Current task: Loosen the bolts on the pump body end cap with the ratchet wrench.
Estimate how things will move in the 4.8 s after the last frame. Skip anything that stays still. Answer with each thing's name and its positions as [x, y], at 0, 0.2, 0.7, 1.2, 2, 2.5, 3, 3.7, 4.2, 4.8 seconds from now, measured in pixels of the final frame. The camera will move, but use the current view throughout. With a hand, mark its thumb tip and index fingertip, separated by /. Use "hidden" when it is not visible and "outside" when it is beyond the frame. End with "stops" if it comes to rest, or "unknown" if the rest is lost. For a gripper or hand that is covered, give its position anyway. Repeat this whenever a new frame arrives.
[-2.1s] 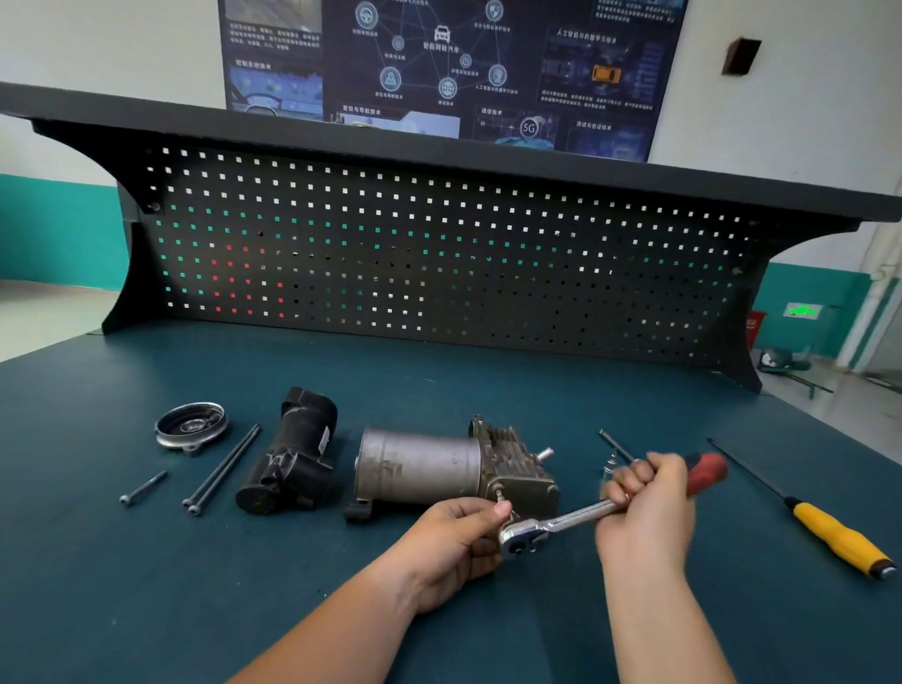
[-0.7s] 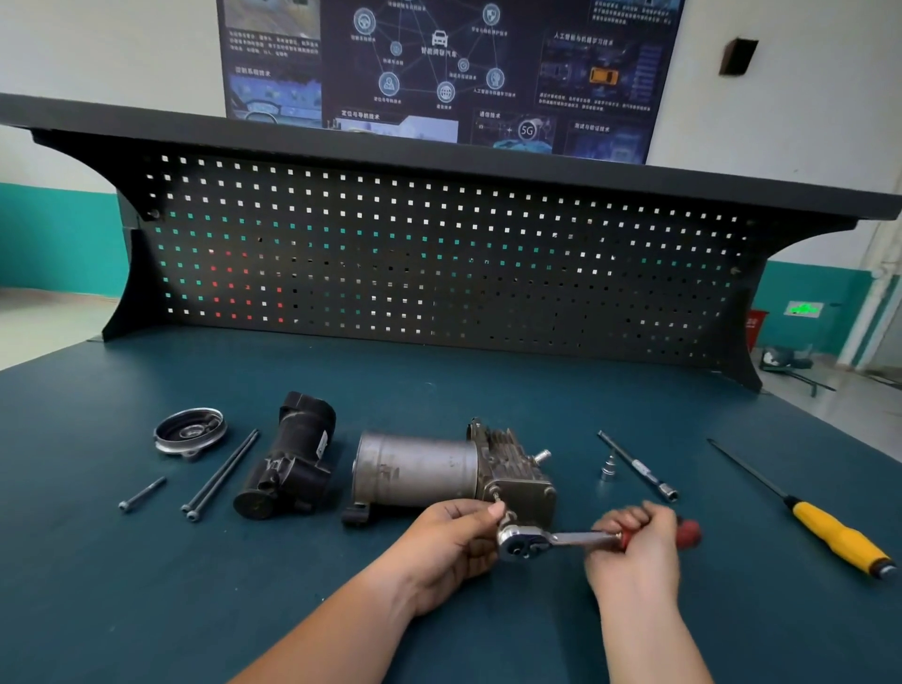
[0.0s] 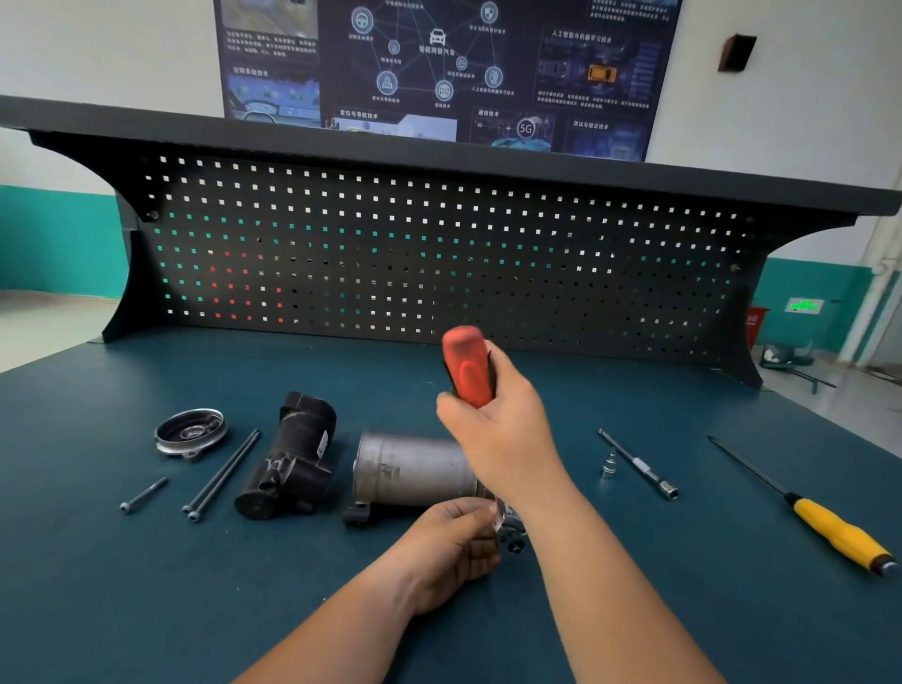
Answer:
ratchet wrench with red and black handle: [481, 405] [530, 400] [607, 513] [592, 471] [589, 469] [606, 516] [566, 422] [586, 463] [603, 491] [508, 402]
right hand: [446, 399]/[459, 392] [491, 385]/[504, 383] [638, 466]/[655, 485] [606, 406]/[629, 409] [599, 402]/[618, 406] [638, 473]/[655, 491] [539, 384]/[560, 380] [596, 399]/[620, 401] [630, 439]/[652, 447] [467, 389]/[473, 384]

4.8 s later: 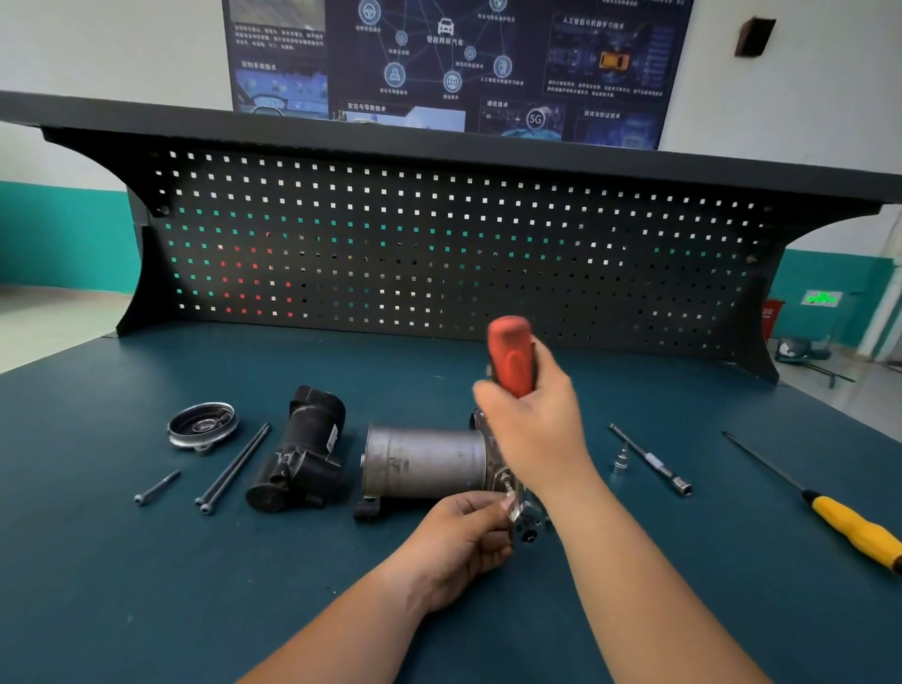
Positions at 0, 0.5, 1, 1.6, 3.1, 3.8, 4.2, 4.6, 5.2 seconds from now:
ratchet wrench with red and black handle: [519, 396] [612, 522] [575, 410] [616, 491] [612, 479] [608, 436] [573, 418] [514, 425] [609, 497]
left hand: [519, 499]/[524, 508] [523, 493]/[528, 510] [527, 497]/[519, 513] [528, 495]/[521, 513] [527, 499]/[536, 507] [526, 498]/[541, 501] [524, 498]/[543, 506] [520, 501]/[535, 500] [529, 502]/[535, 513]
right hand: [477, 384]/[484, 378] [645, 488]/[658, 512] [538, 383]/[554, 380] [645, 435]/[659, 455] [640, 421]/[656, 434] [603, 395]/[618, 362] [536, 402]/[553, 354] [482, 422]/[470, 392] [635, 459]/[629, 476]

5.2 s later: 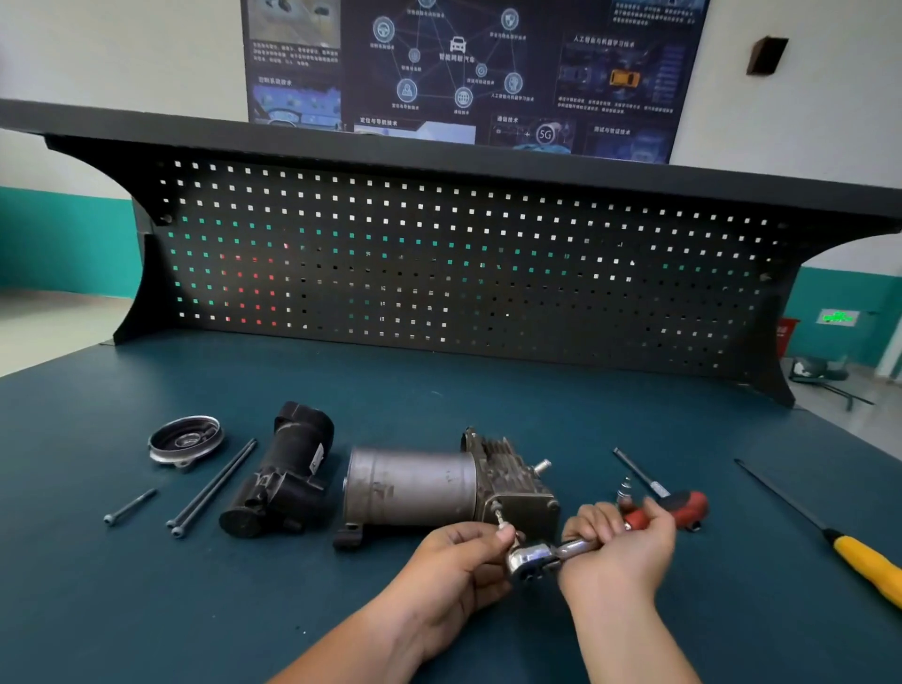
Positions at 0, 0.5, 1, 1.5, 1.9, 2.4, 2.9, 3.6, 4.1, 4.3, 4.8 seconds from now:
ratchet wrench with red and black handle: [609, 534] [603, 475] [531, 466] [602, 477] [621, 509] [567, 462] [603, 475] [601, 479] [598, 478] [621, 517] [582, 486]
left hand: [520, 538]/[526, 550] [512, 529]/[531, 544] [514, 532]/[529, 536] [519, 539]/[509, 550] [517, 535]/[515, 555] [513, 529]/[508, 552] [516, 539]/[508, 554] [510, 528]/[506, 547] [520, 531]/[509, 559] [520, 526]/[512, 552] [512, 528]/[518, 550]
right hand: [637, 492]/[630, 512] [594, 465]/[590, 443] [499, 472]/[510, 414] [580, 457]/[559, 465] [639, 478]/[614, 486] [547, 460]/[515, 447] [586, 455]/[558, 472] [559, 456]/[563, 479] [559, 443]/[561, 469] [623, 480]/[619, 504] [536, 485]/[526, 486]

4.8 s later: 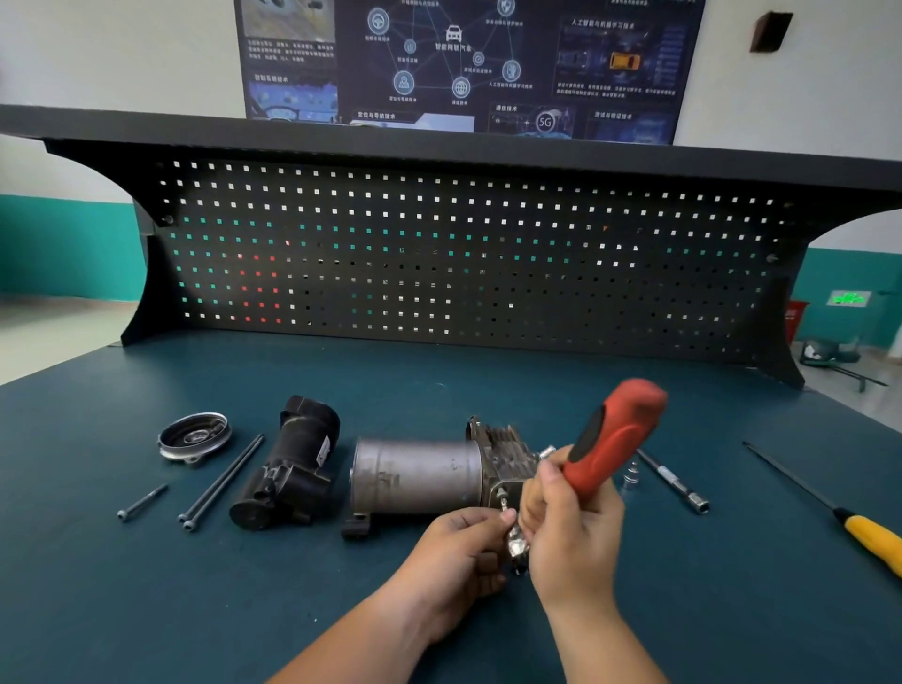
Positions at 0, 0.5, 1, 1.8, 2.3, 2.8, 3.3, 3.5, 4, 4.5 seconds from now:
ratchet wrench with red and black handle: [586, 470] [626, 496] [558, 491] [631, 490] [480, 504] [631, 496] [634, 503] [640, 498] [637, 515] [544, 436]
left hand: [519, 514]/[525, 535] [523, 518]/[522, 529] [525, 536]/[522, 538] [522, 519]/[515, 537] [505, 514]/[521, 521] [531, 513]/[539, 531] [521, 514]/[540, 525] [520, 520]/[520, 513] [517, 512]/[520, 509] [517, 521]/[529, 523]
right hand: [540, 469]/[530, 471] [615, 469]/[622, 492] [511, 481]/[500, 476] [609, 471]/[618, 491] [443, 501]/[446, 511] [628, 462]/[629, 499] [631, 459]/[645, 494] [626, 464]/[639, 497] [646, 474]/[652, 504] [497, 425]/[501, 446]

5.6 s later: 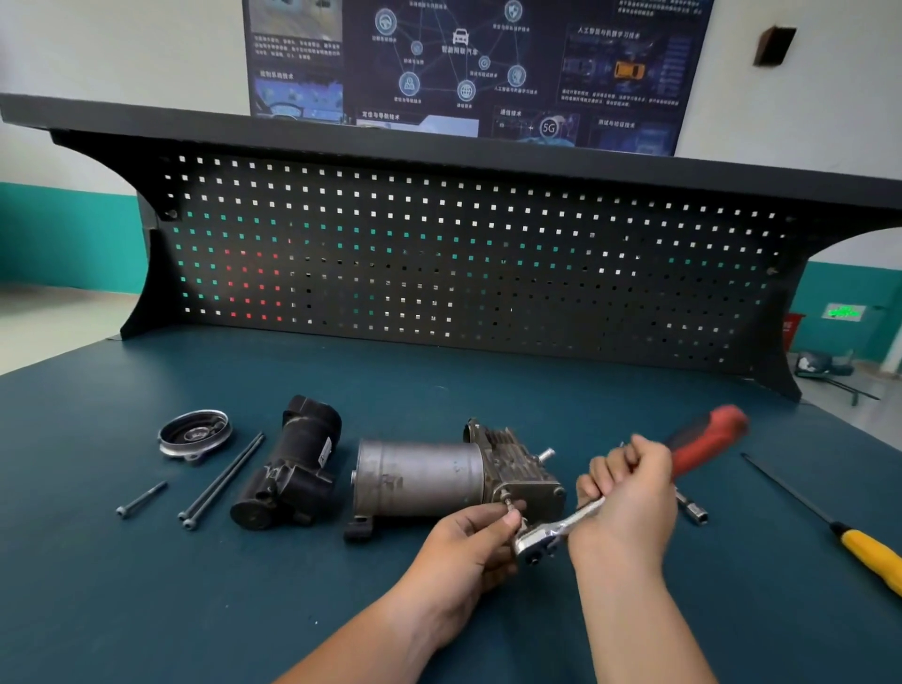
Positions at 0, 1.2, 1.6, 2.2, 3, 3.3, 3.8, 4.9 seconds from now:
ratchet wrench with red and black handle: [630, 484] [631, 496] [517, 440] [614, 523] [530, 442] [613, 507] [604, 449] [624, 493]
left hand: [518, 516]/[529, 511] [522, 520]/[537, 514] [525, 534]/[540, 527] [526, 522]/[541, 521] [525, 539]/[536, 529] [524, 520]/[543, 515] [523, 521]/[534, 521] [520, 519]/[529, 513]
right hand: [623, 439]/[634, 467] [630, 457]/[640, 481] [474, 428]/[489, 451] [632, 474]/[636, 495] [488, 422]/[500, 450] [625, 457]/[632, 483] [567, 415]/[572, 432] [621, 447]/[631, 471]

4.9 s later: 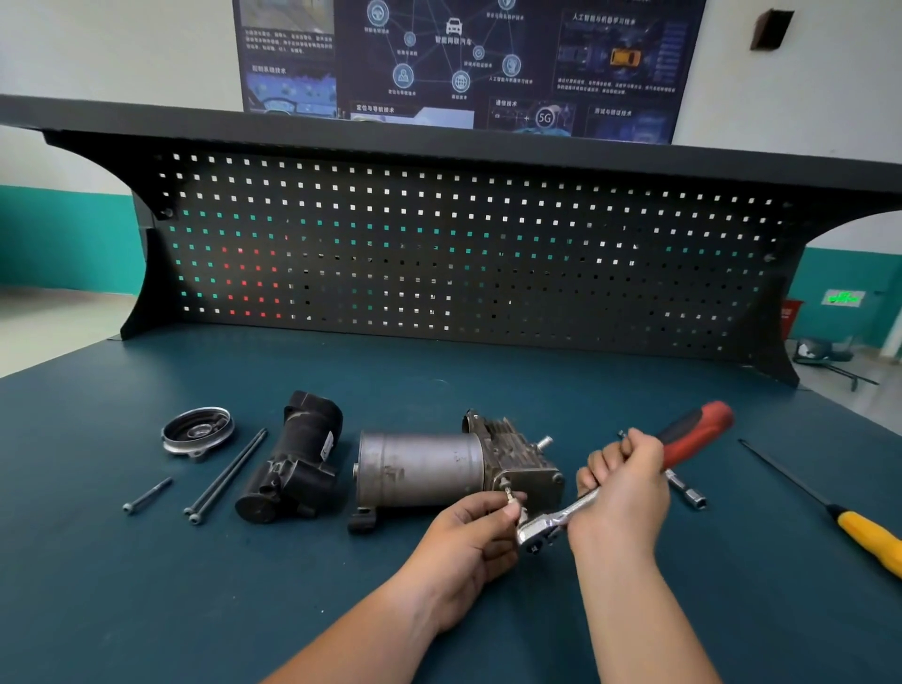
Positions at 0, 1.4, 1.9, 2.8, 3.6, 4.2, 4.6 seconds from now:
ratchet wrench with red and black handle: [622, 479] [635, 485] [451, 447] [633, 491] [507, 448] [623, 491] [495, 443]
left hand: [521, 508]/[529, 501] [522, 513]/[532, 510] [512, 510]/[530, 508] [521, 510]/[524, 522] [528, 529]/[536, 524] [519, 505]/[537, 512] [522, 527]/[531, 520]
right hand: [618, 435]/[629, 458] [629, 449]/[637, 472] [421, 442]/[443, 459] [629, 455]/[633, 481] [461, 432]/[479, 455] [626, 452]/[634, 475] [456, 428]/[472, 447]

